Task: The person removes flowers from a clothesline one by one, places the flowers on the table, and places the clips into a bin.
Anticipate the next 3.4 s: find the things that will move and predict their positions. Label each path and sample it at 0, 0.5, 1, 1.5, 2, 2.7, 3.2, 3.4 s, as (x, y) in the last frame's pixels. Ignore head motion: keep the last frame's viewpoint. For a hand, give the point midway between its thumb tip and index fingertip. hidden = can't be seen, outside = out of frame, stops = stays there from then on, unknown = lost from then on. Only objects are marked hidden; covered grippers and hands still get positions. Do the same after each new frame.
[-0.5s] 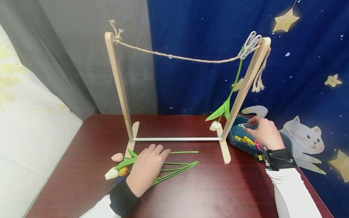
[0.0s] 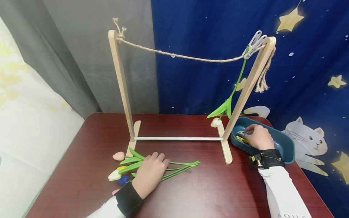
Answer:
left hand: (167, 164) (166, 166) (166, 167) (166, 166) (172, 157) (191, 122) (213, 97) unknown
right hand: (248, 133) (246, 136) (246, 136) (248, 135) (254, 126) (274, 88) (276, 47) unknown

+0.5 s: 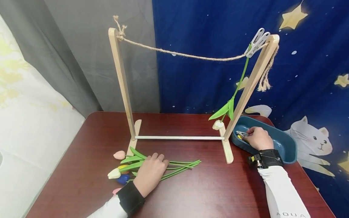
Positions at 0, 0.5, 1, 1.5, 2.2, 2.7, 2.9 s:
left hand: (167, 165) (167, 166) (167, 165) (173, 156) (192, 122) (215, 96) unknown
right hand: (248, 135) (248, 135) (249, 134) (255, 126) (277, 87) (280, 45) unknown

